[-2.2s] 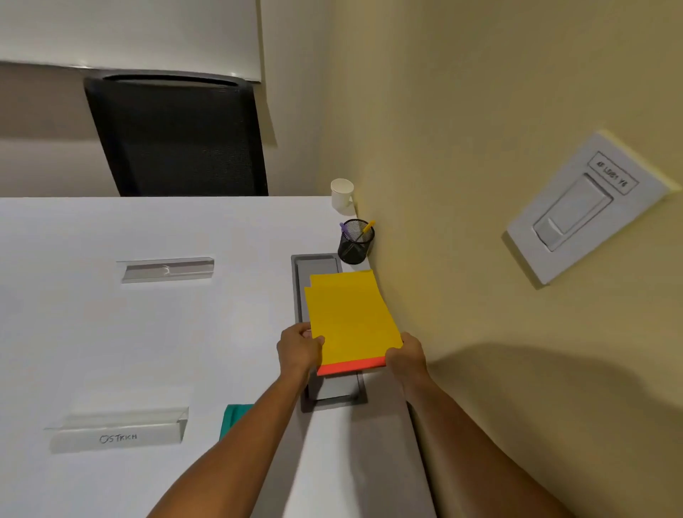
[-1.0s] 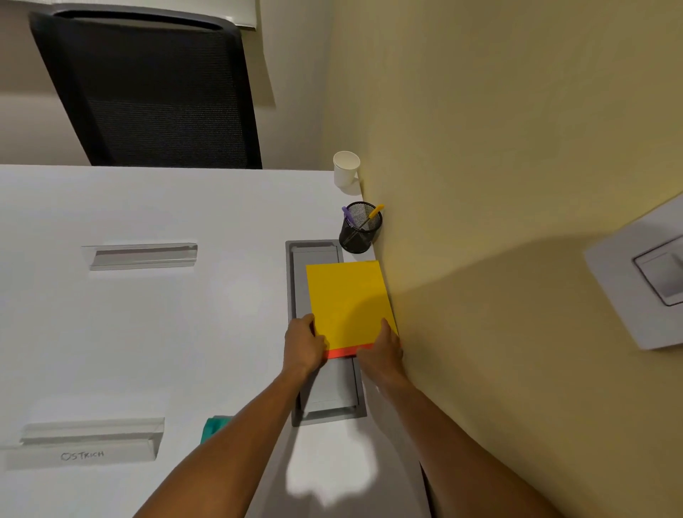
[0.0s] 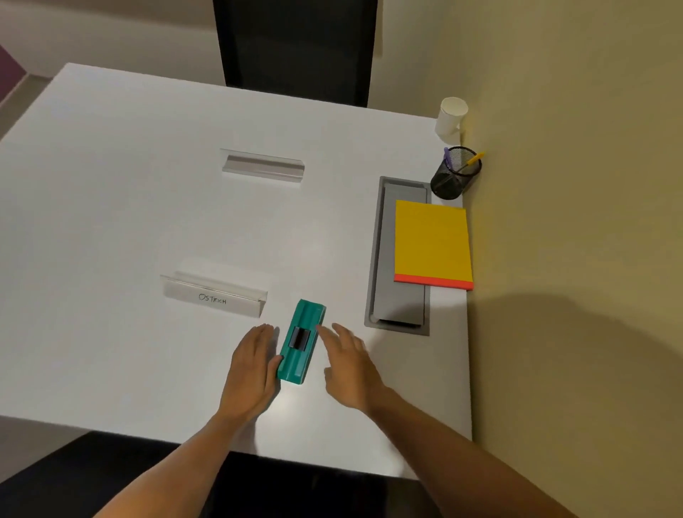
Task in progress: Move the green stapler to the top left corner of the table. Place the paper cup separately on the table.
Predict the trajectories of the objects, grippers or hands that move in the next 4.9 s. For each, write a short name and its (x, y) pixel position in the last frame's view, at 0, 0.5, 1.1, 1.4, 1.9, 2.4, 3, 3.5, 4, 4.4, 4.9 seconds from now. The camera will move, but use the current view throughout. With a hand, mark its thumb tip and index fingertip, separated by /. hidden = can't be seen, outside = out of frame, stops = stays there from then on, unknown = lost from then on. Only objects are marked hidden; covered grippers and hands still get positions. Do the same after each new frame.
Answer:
green stapler: (301, 341) (301, 341) (324, 343) (367, 331) (452, 330) (452, 334) (456, 341) (456, 341) (456, 341) (456, 341) hidden
left hand: (276, 351)/(270, 331) (277, 362)/(270, 339) (279, 363)/(270, 339) (278, 363)/(270, 341) (277, 363)/(270, 341) (277, 363)/(270, 341) (286, 368)/(274, 343) (301, 415)/(284, 368) outside outside unknown
right hand: (322, 374)/(318, 327) (306, 387)/(284, 338) (322, 383)/(316, 353) (357, 362)/(356, 333) (436, 355)/(440, 324) (440, 357)/(440, 328) (409, 368)/(414, 338) (397, 457)/(403, 412) outside outside outside

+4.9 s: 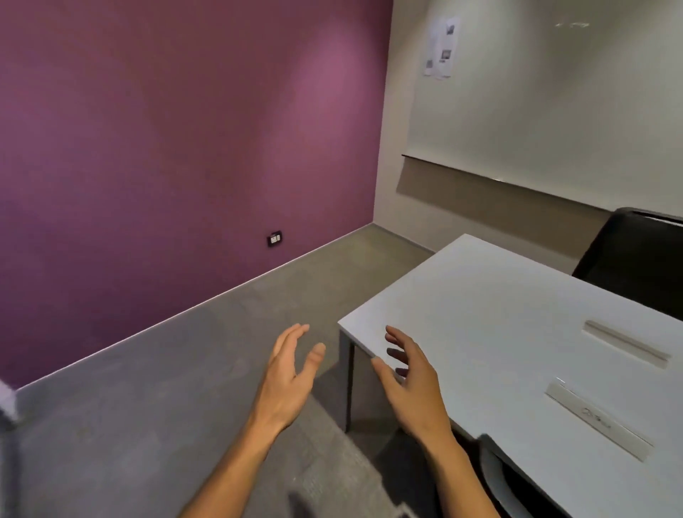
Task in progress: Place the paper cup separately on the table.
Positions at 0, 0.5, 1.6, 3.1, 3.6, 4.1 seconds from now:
left hand: (319, 346)/(309, 327) (232, 270)/(227, 263) (253, 173)/(250, 173) (429, 134)/(432, 138) (486, 143)/(490, 145) (558, 154)/(565, 156)
right hand: (374, 359)/(385, 327) (268, 282)/(273, 260) (274, 182)/(282, 175) (440, 145)/(450, 141) (495, 153)/(508, 149) (564, 163)/(583, 161)

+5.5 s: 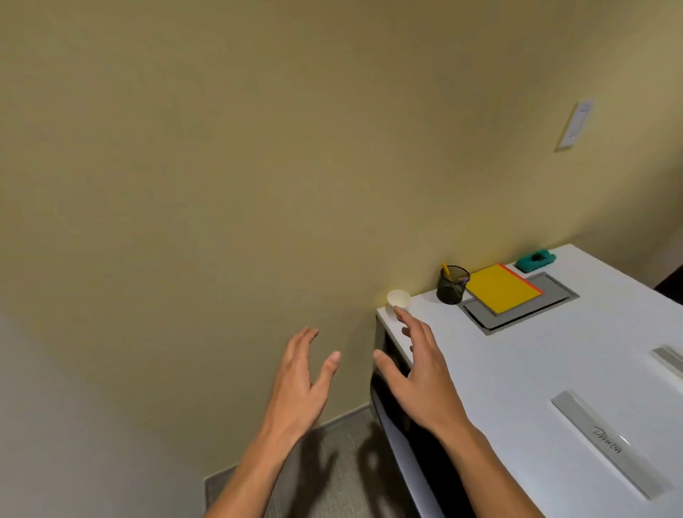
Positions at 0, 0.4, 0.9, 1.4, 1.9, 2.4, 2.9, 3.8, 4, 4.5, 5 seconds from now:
white paper cup: (398, 300) (398, 300) (398, 300) (411, 296) (430, 289) (442, 292) (483, 364) outside outside outside outside
white paper cup: (398, 305) (398, 305) (407, 306) (419, 307) (435, 307) (451, 322) (546, 481) hidden hidden hidden hidden
left hand: (336, 351)/(316, 326) (400, 299)/(388, 279) (414, 310)/(410, 287) (403, 312)/(410, 295) (438, 294)/(443, 295) (457, 286)/(462, 299) (497, 363)/(518, 335) outside outside outside outside
right hand: (376, 351)/(394, 306) (408, 317)/(427, 285) (408, 297)/(429, 281) (411, 304)/(433, 291) (413, 292)/(452, 280) (421, 311)/(471, 296) (497, 439)/(621, 464) unknown

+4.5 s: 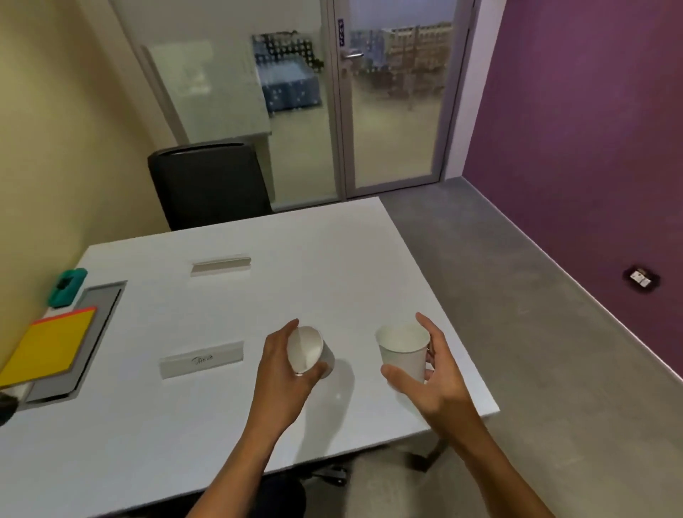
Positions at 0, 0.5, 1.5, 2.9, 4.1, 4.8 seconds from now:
white paper cup: (308, 352) (290, 359) (259, 369) stops
white paper cup: (404, 352) (414, 308) (337, 275) (526, 247) (540, 152) (490, 108)
left hand: (323, 365)/(297, 321) (310, 364)/(271, 344) (277, 373)/(245, 362) (484, 257)/(437, 245) (508, 156)/(472, 153) (467, 120)/(441, 119)
right hand: (384, 366)/(417, 313) (401, 326)/(416, 276) (331, 291)/(336, 252) (510, 267)/(523, 229) (529, 162)/(538, 140) (486, 116)/(487, 101)

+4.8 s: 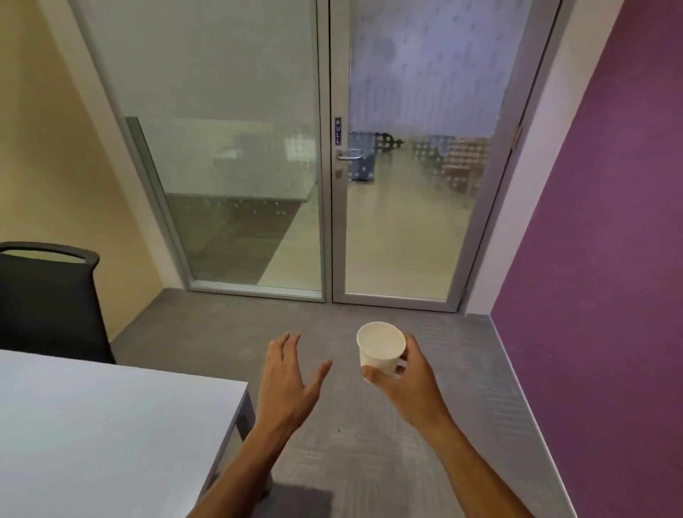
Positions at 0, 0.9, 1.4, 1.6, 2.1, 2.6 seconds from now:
white paper cup: (381, 349) (279, 242) (214, 228) (194, 220) (110, 253) (12, 332)
left hand: (329, 358)/(298, 332) (246, 266)/(217, 266) (191, 252)/(160, 260) (170, 252)/(137, 264) (99, 280)/(58, 306) (21, 340)/outside
right hand: (362, 368)/(385, 329) (273, 259)/(277, 234) (214, 238)/(208, 217) (198, 230)/(186, 211) (123, 264)/(97, 245) (34, 337)/outside

